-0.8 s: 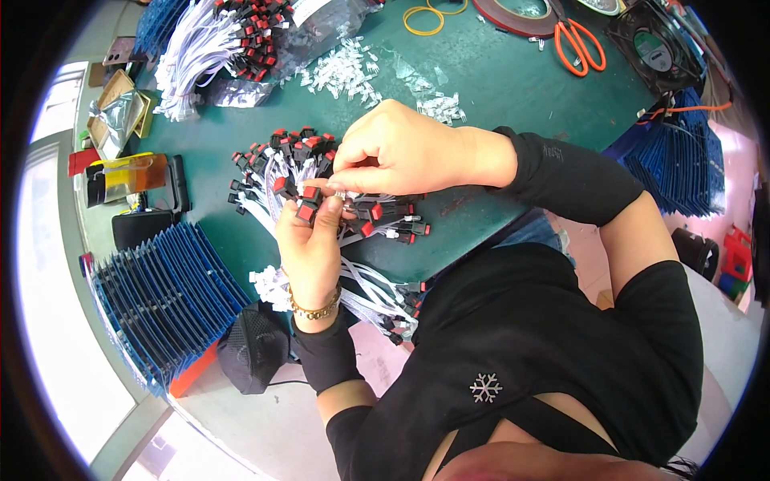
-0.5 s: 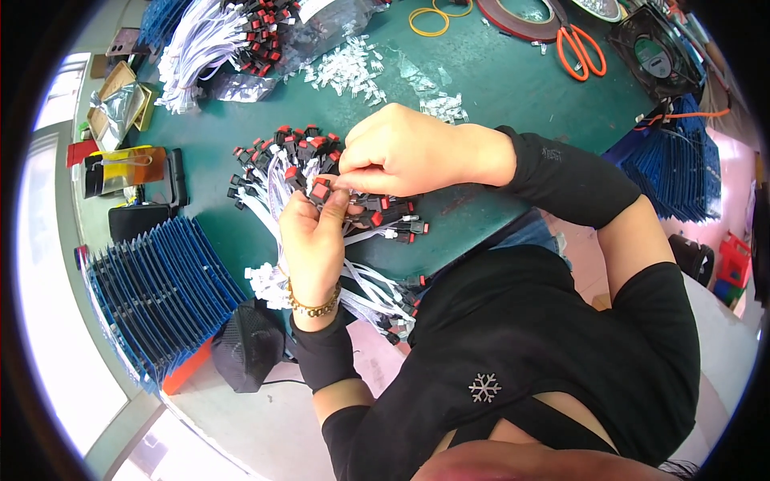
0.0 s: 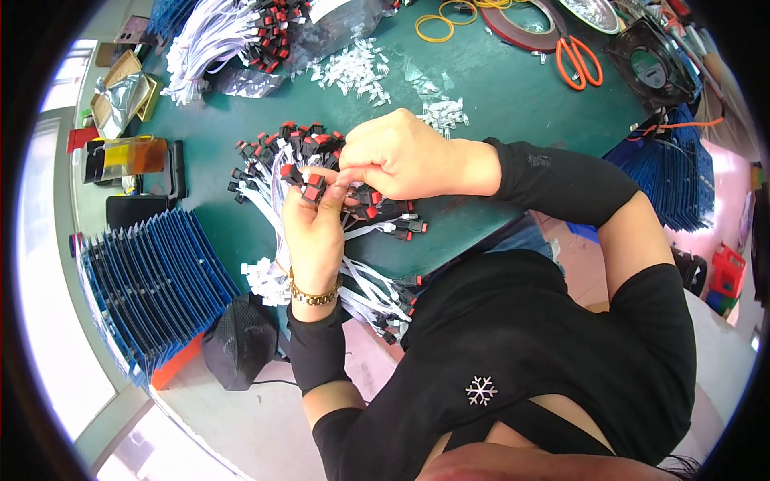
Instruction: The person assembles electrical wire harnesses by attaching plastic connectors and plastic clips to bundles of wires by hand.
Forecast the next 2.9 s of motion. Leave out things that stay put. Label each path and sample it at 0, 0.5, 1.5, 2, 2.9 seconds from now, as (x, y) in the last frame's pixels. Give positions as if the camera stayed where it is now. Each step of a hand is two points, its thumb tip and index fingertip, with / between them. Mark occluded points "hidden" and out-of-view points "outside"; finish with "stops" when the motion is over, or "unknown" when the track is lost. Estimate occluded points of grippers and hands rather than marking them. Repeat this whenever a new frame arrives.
bunch of white wires with red-black switches: (313, 189) (317, 185) (298, 197) (308, 219) (311, 217)
small clear plastic clip: hidden hidden (327, 163) (334, 207) (335, 198)
left hand: (342, 182)/(344, 179) (343, 189)/(342, 165) (327, 191)/(329, 190) (334, 209)/(333, 211) (340, 211)/(334, 211)
right hand: (348, 178)/(352, 173) (421, 91)/(416, 82) (340, 164)/(327, 157) (348, 199)/(335, 196) (348, 191)/(343, 189)

